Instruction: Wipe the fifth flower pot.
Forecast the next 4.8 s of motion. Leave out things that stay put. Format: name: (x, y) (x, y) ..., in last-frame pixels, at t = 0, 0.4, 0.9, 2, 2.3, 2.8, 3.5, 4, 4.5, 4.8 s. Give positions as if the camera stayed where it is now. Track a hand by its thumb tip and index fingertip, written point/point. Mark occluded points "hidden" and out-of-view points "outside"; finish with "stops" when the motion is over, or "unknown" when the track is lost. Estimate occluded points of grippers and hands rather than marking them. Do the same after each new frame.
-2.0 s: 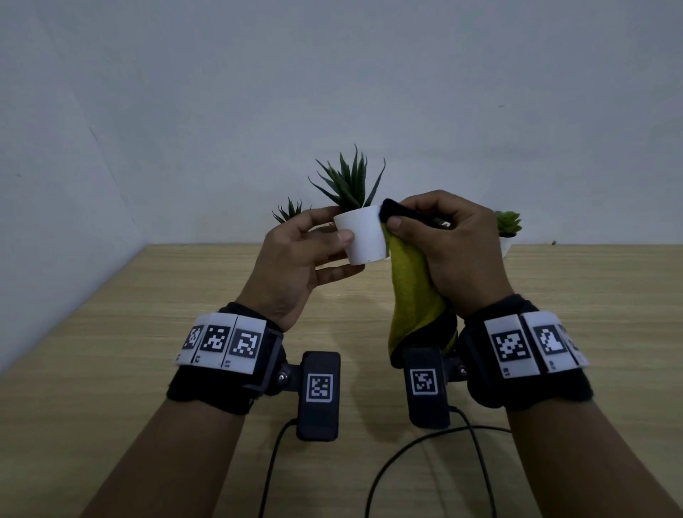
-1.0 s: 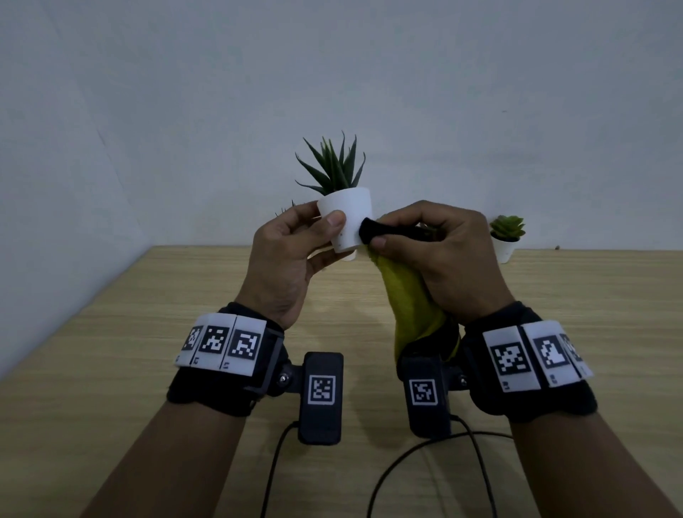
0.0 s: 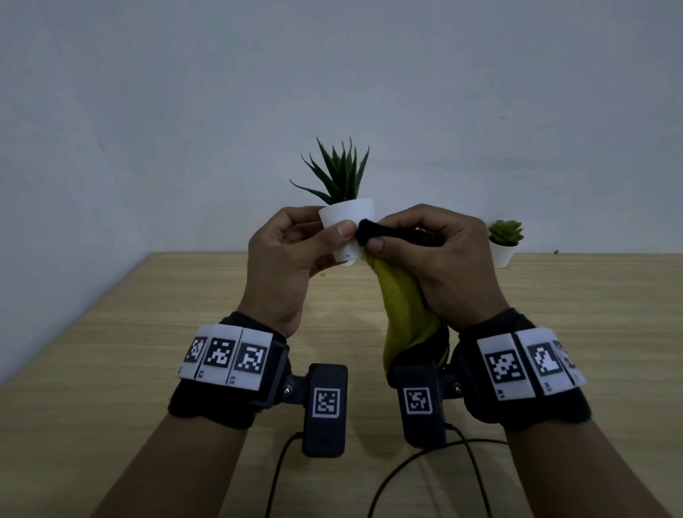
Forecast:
spiky dark green plant in white pot: (347, 211) (348, 211) (352, 211) (374, 224) (404, 210) (402, 209) (395, 220) (391, 221) (400, 215) (402, 217)
yellow cloth with black trim: (409, 304) (416, 302) (410, 299) (369, 300) (366, 293) (356, 275) (355, 289) (356, 296) (361, 280) (358, 290)
left hand: (344, 230)/(331, 211) (345, 223)/(331, 212) (335, 225)/(343, 218) (366, 238)/(357, 222) (355, 251)/(351, 218) (359, 235)/(357, 210) (363, 243)/(350, 210) (360, 246)/(359, 221) (356, 244)/(356, 232) (369, 240)/(364, 230)
right hand: (374, 244)/(380, 227) (382, 239)/(387, 224) (382, 230)/(390, 215) (382, 233)/(373, 232) (408, 217)/(392, 217) (411, 213)/(396, 218) (393, 225)/(393, 223) (398, 213)/(386, 216) (399, 216)/(398, 216) (403, 205)/(401, 223)

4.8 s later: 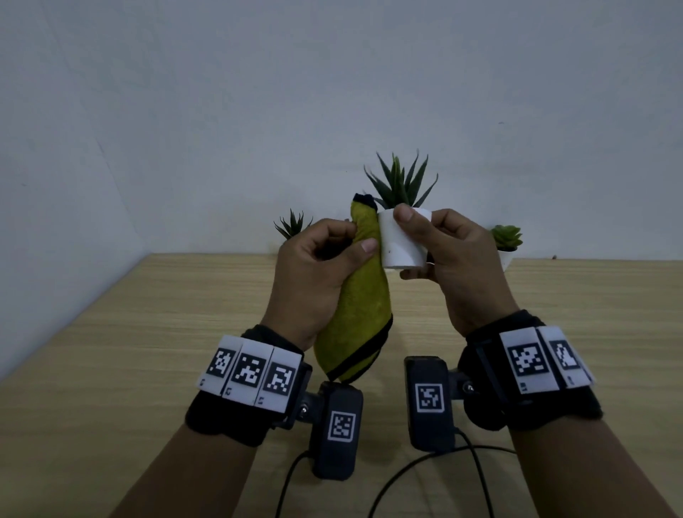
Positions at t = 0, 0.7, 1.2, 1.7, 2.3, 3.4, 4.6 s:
spiky dark green plant in white pot: (403, 221) (397, 215) (403, 222) (395, 233) (390, 230) (427, 208) (424, 209)
yellow cloth with black trim: (359, 294) (352, 284) (350, 288) (351, 286) (345, 285) (353, 290) (362, 302)
left hand: (370, 244)/(365, 233) (362, 239)/(359, 220) (367, 244)/(364, 227) (366, 240)/(361, 224) (358, 239)/(347, 225) (369, 240)/(354, 210) (376, 244)/(366, 232)
right hand: (405, 209)/(402, 226) (412, 207)/(411, 219) (399, 230)/(396, 225) (390, 239)/(394, 234) (400, 242)/(397, 224) (438, 213)/(414, 198) (421, 215)/(409, 207)

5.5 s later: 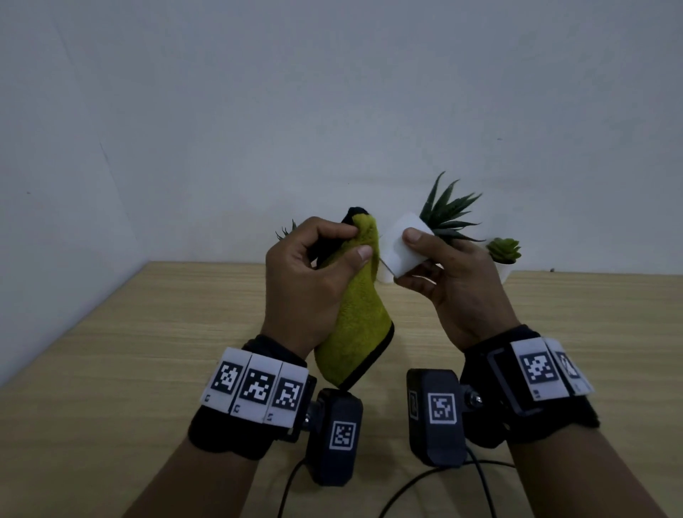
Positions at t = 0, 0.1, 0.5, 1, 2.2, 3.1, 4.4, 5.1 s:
spiky dark green plant in white pot: (417, 235) (410, 239) (392, 233) (403, 245) (400, 241) (377, 247) (385, 241) (383, 235)
yellow cloth with black trim: (359, 304) (353, 305) (343, 303) (356, 307) (356, 299) (355, 300) (350, 273) (353, 273)
left hand: (366, 250)/(356, 235) (366, 253)/(359, 235) (359, 251)/(354, 231) (372, 257)/(367, 238) (357, 254)/(353, 230) (352, 256)/(342, 220) (345, 259)/(335, 213) (349, 257)/(335, 218)
right hand: (415, 235)/(407, 228) (400, 237)/(393, 234) (410, 234)/(393, 228) (404, 244)/(393, 242) (399, 255)/(405, 237) (393, 256)/(398, 231) (399, 258)/(393, 232) (398, 256)/(405, 232)

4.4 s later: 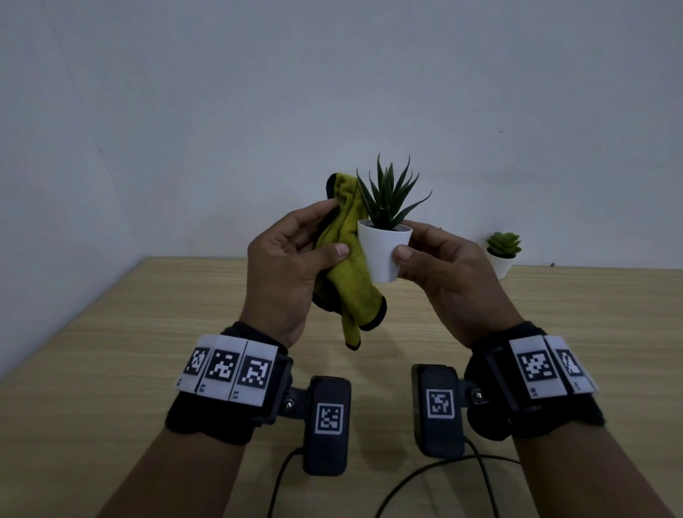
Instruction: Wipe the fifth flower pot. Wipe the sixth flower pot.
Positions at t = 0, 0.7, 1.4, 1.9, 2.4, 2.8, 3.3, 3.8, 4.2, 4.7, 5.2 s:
spiky dark green plant in white pot: (384, 235) (390, 227) (388, 232) (392, 229) (390, 239) (392, 240) (567, 245) (578, 254) (505, 233) (468, 235) (475, 238)
yellow cloth with black trim: (349, 267) (351, 268) (350, 270) (345, 269) (350, 272) (353, 272) (387, 284) (441, 295) (431, 297) (428, 305) (429, 306)
left hand: (344, 253)/(334, 207) (348, 252)/(334, 212) (343, 252)/(334, 215) (341, 251)/(330, 215) (348, 252)/(337, 217) (352, 255)/(339, 221) (381, 264)/(370, 235) (436, 274)/(425, 252) (426, 280)/(419, 263) (422, 290)/(416, 274) (421, 291)/(414, 275)
right hand: (399, 252)/(392, 225) (397, 250)/(404, 226) (390, 251)/(396, 226) (387, 253)/(392, 228) (373, 256)/(387, 238) (376, 262)/(381, 244) (457, 249)/(468, 236) (510, 279)/(519, 255) (465, 265)/(479, 254) (452, 265)/(466, 258) (469, 265)/(488, 233)

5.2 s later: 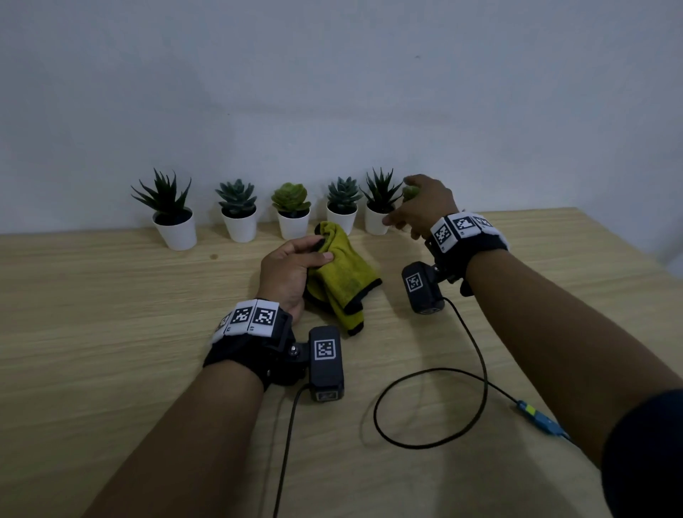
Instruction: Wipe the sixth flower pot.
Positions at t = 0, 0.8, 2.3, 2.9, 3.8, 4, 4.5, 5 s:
yellow cloth with black trim: (341, 276) (344, 276) (207, 286) (227, 275) (225, 271) (214, 267) (217, 277) (208, 272)
light green succulent in white pot: (410, 194) (418, 206) (253, 244) (257, 228) (254, 230) (233, 223) (247, 234) (232, 231)
left hand: (333, 261)/(324, 241) (334, 260)/(327, 241) (206, 264)/(173, 216) (219, 244)/(198, 209) (215, 243)/(190, 212) (200, 234)/(172, 205) (207, 243)/(180, 215) (197, 241)/(165, 215)
right hand: (384, 222)/(404, 184) (398, 206)/(420, 207) (278, 245)/(276, 208) (273, 229)/(284, 197) (264, 227)/(286, 202) (276, 223)/(285, 197) (265, 241)/(273, 201) (257, 238)/(269, 204)

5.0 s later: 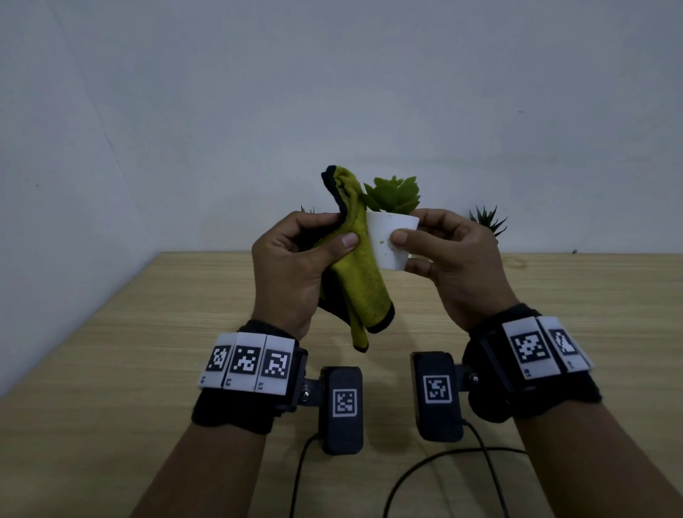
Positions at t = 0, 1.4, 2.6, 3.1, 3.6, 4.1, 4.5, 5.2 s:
yellow cloth with black trim: (357, 262) (345, 259) (356, 265) (354, 267) (342, 263) (356, 263) (358, 272) (357, 320)
light green succulent in white pot: (392, 222) (380, 214) (394, 224) (395, 221) (378, 224) (396, 219) (405, 213) (371, 223)
left hand: (352, 240)/(338, 220) (342, 237)/(326, 218) (353, 242)/(340, 224) (353, 242)/(338, 225) (340, 236)/(326, 220) (354, 239)/(338, 225) (357, 249)/(344, 230) (359, 220)/(367, 225)
right hand: (394, 239)/(401, 219) (406, 231)/(403, 218) (385, 249)/(390, 223) (378, 243)/(393, 222) (396, 219)/(394, 217) (396, 224)/(417, 215) (405, 212)/(430, 213) (387, 226)/(394, 224)

